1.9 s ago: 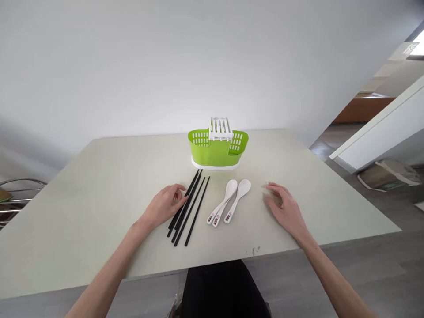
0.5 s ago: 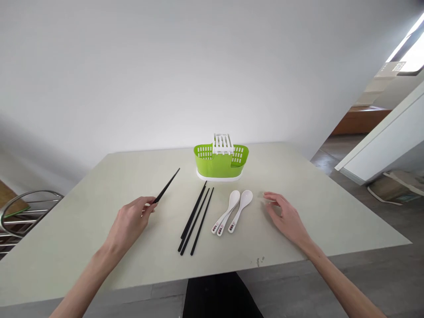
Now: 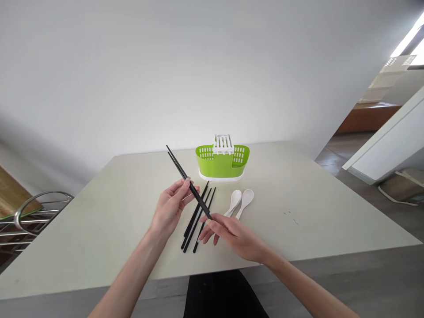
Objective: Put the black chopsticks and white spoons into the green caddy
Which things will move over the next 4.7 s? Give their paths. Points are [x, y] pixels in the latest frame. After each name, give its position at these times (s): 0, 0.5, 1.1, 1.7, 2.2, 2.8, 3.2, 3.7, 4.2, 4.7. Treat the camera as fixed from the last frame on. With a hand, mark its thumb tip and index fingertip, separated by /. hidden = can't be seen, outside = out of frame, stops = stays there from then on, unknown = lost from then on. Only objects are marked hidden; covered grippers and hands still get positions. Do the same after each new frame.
pair of black chopsticks: [190, 184] [199, 193] [198, 193] [204, 192] [184, 185] [173, 146] [196, 137] [210, 147] stops
left hand: [192, 181]/[192, 183] [203, 191]/[201, 196] [200, 194]/[202, 194] [200, 186]/[202, 187] [174, 177]/[176, 179] [171, 142]/[171, 146] [198, 132]/[195, 136] [210, 144]/[207, 145] [198, 139]/[195, 140] [198, 209]/[191, 211]
right hand: [208, 219]/[199, 225] [211, 221]/[206, 234] [220, 217]/[221, 237] [230, 216]/[238, 238] [242, 170]/[240, 157] [235, 178]/[232, 171] [244, 182]/[242, 169] [247, 181]/[247, 169] [249, 181]/[250, 172] [255, 180]/[257, 176]

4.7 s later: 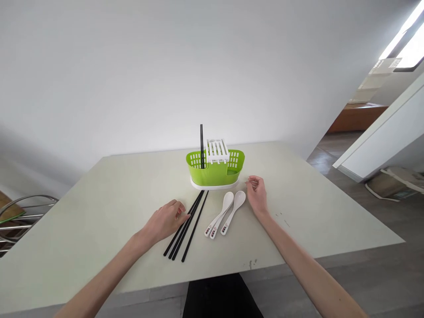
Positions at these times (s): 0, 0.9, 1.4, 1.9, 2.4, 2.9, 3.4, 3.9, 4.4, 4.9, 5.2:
pair of black chopsticks: [184, 224] [161, 225] [151, 221] [170, 203] [176, 208] [182, 209] [207, 199] [182, 163] [189, 146] [196, 151] [197, 151]
left hand: [189, 214]/[183, 216] [163, 225]/[158, 227] [153, 224]/[150, 228] [178, 201]/[178, 204] [166, 192]/[170, 192] [167, 191]/[171, 192] [192, 180]/[195, 182] [166, 150]/[164, 152] [193, 137]/[186, 138] [203, 142]/[196, 143] [198, 138]/[193, 139]
right hand: [248, 182]/[250, 178] [247, 186]/[249, 180] [255, 186]/[256, 181] [181, 230]/[173, 234] [203, 231]/[198, 246] [213, 232]/[203, 240] [233, 228]/[220, 231] [240, 215]/[229, 209] [255, 210]/[251, 210] stops

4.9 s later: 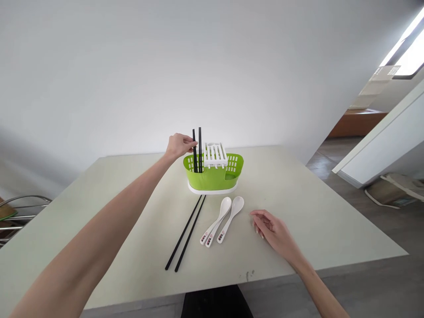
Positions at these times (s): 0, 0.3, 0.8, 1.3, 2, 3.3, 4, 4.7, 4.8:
pair of black chopsticks: [187, 232] [187, 232] [187, 232] [175, 221] [135, 203] [187, 187] [184, 148] [190, 155] [190, 153]
left hand: [202, 145]/[196, 145] [197, 141]/[193, 141] [194, 219]/[186, 215] [167, 225]/[167, 235] [133, 208]/[133, 213] [175, 177]/[177, 178] [189, 143]/[182, 145] [189, 148]/[186, 150] [183, 147]/[181, 147]
right hand: [255, 215]/[251, 217] [255, 215]/[250, 216] [256, 217]/[253, 217] [255, 218]/[253, 217] [255, 217]/[251, 217] [228, 227]/[222, 218] [266, 224]/[261, 219] stops

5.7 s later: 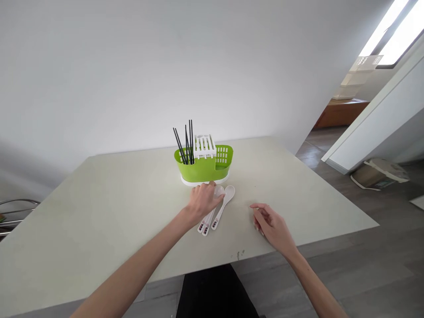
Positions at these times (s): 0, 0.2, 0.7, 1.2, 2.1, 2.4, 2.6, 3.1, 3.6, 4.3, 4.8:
white spoon: [209, 215] [205, 212] [171, 164] [159, 137] [175, 157] stops
white spoon: [223, 206] [223, 206] [223, 206] [223, 206] [223, 206] [223, 206] [223, 206] [222, 207] [225, 165] [177, 160] [175, 160]
left hand: [223, 195]/[214, 189] [217, 192]/[211, 189] [173, 155]/[170, 155] [152, 132]/[146, 127] [170, 154]/[171, 151] [161, 155]/[164, 156] [153, 174]/[156, 177] [138, 195]/[142, 199] [139, 198]/[143, 202] [140, 203]/[145, 206] [141, 203]/[146, 207]
right hand: [254, 209]/[250, 210] [254, 208]/[250, 209] [254, 211]/[249, 212] [252, 211]/[248, 212] [250, 211]/[248, 212] [250, 211]/[247, 211] [248, 209]/[245, 211] [224, 192]/[231, 196] [237, 149]/[244, 159] [181, 158]/[181, 160] [178, 173]/[177, 171]

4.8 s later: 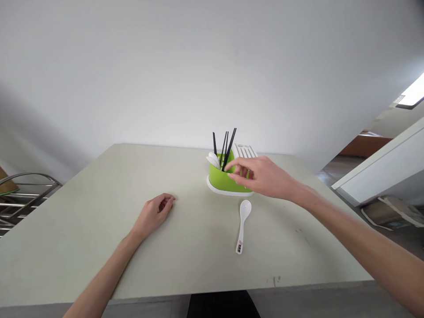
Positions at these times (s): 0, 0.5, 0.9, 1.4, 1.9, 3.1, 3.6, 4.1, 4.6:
white spoon: [242, 225] [241, 225] [243, 171] [228, 160] [284, 158] stops
green utensil caddy: [234, 177] [234, 177] [234, 177] [234, 177] [234, 177] [285, 166] [289, 163] stops
right hand: [231, 176]/[226, 174] [244, 208]/[245, 210] [264, 155]/[260, 160] [238, 154]/[233, 157] [230, 171]/[227, 161] [293, 167]/[299, 148] [271, 203]/[270, 193] [274, 203]/[270, 195] [276, 204]/[270, 196]

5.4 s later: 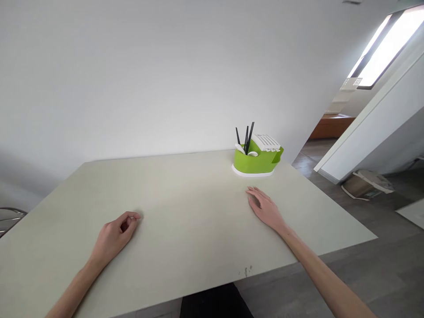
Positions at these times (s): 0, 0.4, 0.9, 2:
green utensil caddy: [257, 158] [257, 158] [257, 159] [226, 170]
right hand: [250, 199]/[245, 193] [250, 199]/[246, 190] [266, 177]/[271, 160] [239, 193]/[240, 172]

